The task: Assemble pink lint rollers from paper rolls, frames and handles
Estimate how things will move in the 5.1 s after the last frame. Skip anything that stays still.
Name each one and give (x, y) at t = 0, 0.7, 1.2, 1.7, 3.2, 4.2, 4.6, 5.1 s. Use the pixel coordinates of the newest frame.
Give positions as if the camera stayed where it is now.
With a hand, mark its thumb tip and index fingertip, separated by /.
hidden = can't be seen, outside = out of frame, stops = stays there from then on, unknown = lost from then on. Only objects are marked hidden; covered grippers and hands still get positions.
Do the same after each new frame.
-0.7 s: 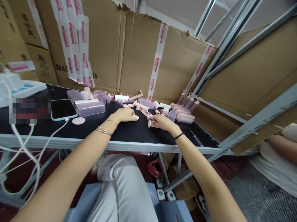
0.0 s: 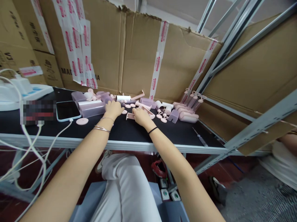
white paper roll: (161, 105) (161, 105) (159, 105) (146, 97) (159, 103) (147, 106) (147, 106) (152, 102)
left hand: (124, 109)/(120, 107) (122, 109)/(124, 103) (130, 110)/(136, 107) (140, 108)/(140, 98) (135, 109)/(134, 97) (137, 111)/(137, 106) (135, 112)/(134, 109) (130, 107)/(135, 102)
right hand: (134, 115)/(132, 113) (168, 108)/(168, 106) (163, 111)/(166, 109) (159, 89)/(155, 92) (156, 96)/(161, 92) (138, 108)/(134, 101) (138, 109)/(133, 103) (142, 103)/(140, 95)

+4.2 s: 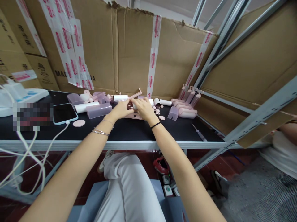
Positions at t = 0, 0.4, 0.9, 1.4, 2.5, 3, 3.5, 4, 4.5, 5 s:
white paper roll: (142, 104) (141, 104) (146, 100) (151, 100) (137, 99) (137, 99) (141, 96) (134, 107) (134, 106) (137, 111)
pink roller frame: (135, 117) (135, 117) (135, 117) (135, 117) (135, 117) (135, 117) (134, 115) (127, 111) (128, 111) (130, 114)
left hand: (134, 110)/(134, 104) (132, 111)/(131, 108) (127, 106)/(132, 101) (125, 110)/(129, 109) (130, 98)/(131, 96) (136, 108)/(128, 93) (128, 117)/(131, 110) (126, 95)/(130, 96) (130, 99)/(131, 97) (132, 99)/(133, 98)
right hand: (135, 107)/(130, 100) (135, 107)/(129, 102) (139, 101)/(136, 94) (153, 94)/(156, 91) (147, 95)/(146, 96) (144, 96)/(145, 96) (143, 100)/(149, 99) (134, 114)/(134, 105) (130, 109)/(131, 102) (132, 106)/(132, 97)

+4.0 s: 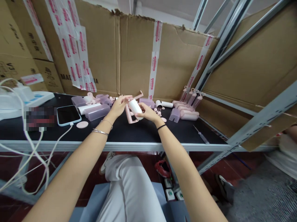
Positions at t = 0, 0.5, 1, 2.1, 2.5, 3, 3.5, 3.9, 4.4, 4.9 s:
white paper roll: (135, 109) (136, 108) (138, 113) (153, 103) (154, 103) (152, 103) (153, 102) (153, 104) (150, 106) (149, 109)
pink roller frame: (129, 113) (130, 113) (132, 116) (148, 98) (150, 99) (149, 100) (150, 100) (151, 101) (148, 102) (147, 105)
left hand: (128, 97)/(132, 98) (132, 101)/(132, 99) (134, 101)/(134, 100) (145, 104)/(147, 107) (147, 108)/(151, 108) (147, 106)/(151, 105) (149, 110)/(152, 105) (142, 102)/(151, 107) (142, 103)/(143, 105) (113, 110)/(109, 102)
right hand: (135, 115)/(136, 107) (132, 110)/(132, 104) (133, 108)/(134, 99) (157, 95)/(160, 90) (157, 95)/(160, 93) (155, 95)/(158, 92) (156, 95)/(159, 91) (156, 96)/(158, 92) (154, 98)/(157, 96) (152, 101)/(156, 98)

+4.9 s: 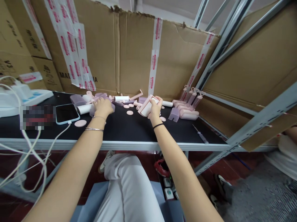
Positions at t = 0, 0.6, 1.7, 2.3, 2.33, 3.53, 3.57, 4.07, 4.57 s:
white paper roll: (148, 108) (138, 101) (134, 101) (130, 101) (130, 101) (124, 98) (124, 98) (123, 101) (125, 102)
pink roller frame: (145, 104) (140, 96) (140, 99) (135, 99) (134, 100) (128, 95) (128, 95) (129, 100) (131, 102)
translucent purple roller cover: (100, 110) (133, 104) (131, 103) (128, 102) (127, 102) (122, 100) (122, 100) (121, 101) (123, 103)
pink roller handle with loop: hidden hidden hidden hidden hidden (159, 101) (159, 100) (148, 98) (148, 100)
left hand: (112, 109)/(108, 101) (133, 98)/(129, 97) (131, 97)/(125, 95) (128, 95)/(124, 95) (127, 94)/(123, 95) (119, 91)/(118, 95) (118, 91)/(118, 95) (119, 91)/(127, 94) (123, 92)/(127, 96)
right hand: (151, 100)/(155, 97) (143, 99)/(146, 99) (140, 102)/(142, 99) (142, 99)/(136, 99) (145, 99)/(139, 98) (161, 105)/(165, 102) (161, 103)/(166, 100) (151, 96)/(153, 96) (154, 93)/(154, 100)

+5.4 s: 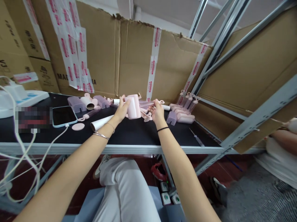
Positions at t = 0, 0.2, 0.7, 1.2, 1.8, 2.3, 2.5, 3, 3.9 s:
white paper roll: (133, 107) (153, 105) (188, 121) (188, 121) (193, 123) stops
pink roller frame: (138, 106) (157, 104) (190, 117) (192, 119) (194, 120) stops
translucent purple roller cover: (131, 107) (151, 106) (188, 123) (190, 123) (193, 125) stops
pink roller handle with loop: (151, 104) (169, 99) (200, 109) stops
white paper roll: (165, 107) (165, 107) (165, 107) (165, 107) (165, 107) (162, 108) (159, 109) (140, 104) (139, 117)
round pink end cap: hidden hidden hidden hidden (156, 116) (156, 116) (156, 116) (156, 116) (146, 104)
left hand: (130, 99)/(126, 95) (131, 101)/(127, 96) (132, 103)/(129, 99) (133, 104)/(129, 100) (135, 107)/(135, 103) (143, 123)/(148, 118) (140, 123)/(144, 121) (139, 106)/(135, 99) (143, 115)/(142, 103)
right hand: (157, 96)/(157, 102) (174, 93)/(174, 96) (203, 105)/(202, 104) (180, 119)/(177, 113) (173, 106)/(170, 102) (164, 112)/(166, 107) (161, 112)/(162, 108) (142, 106)/(143, 102) (148, 103)/(148, 102)

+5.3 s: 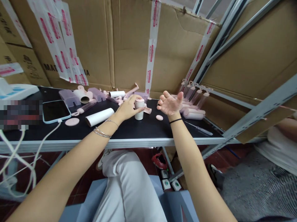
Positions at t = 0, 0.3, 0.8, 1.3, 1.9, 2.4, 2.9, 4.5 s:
white paper roll: (139, 109) (137, 107) (135, 105) (138, 106) (138, 109) (138, 109) (137, 108) (127, 98)
pink roller frame: (147, 110) (147, 110) (147, 110) (147, 110) (147, 110) (147, 110) (147, 110) (146, 99)
round pink end cap: (159, 117) (157, 117) (161, 114) (151, 99) (139, 100) (139, 99) (138, 99) hidden
left hand: (143, 109)/(142, 99) (138, 105)/(136, 98) (135, 104)/(133, 97) (139, 111)/(137, 104) (144, 109)/(141, 94) (142, 112)/(142, 100) (141, 113)/(139, 99) (130, 94)/(121, 91)
right hand: (166, 92)/(153, 93) (151, 115)/(155, 112) (158, 115)/(161, 111) (153, 97)/(154, 99) (142, 104)/(139, 101) (161, 98)/(159, 97) (158, 100)/(156, 99) (146, 101)/(148, 106)

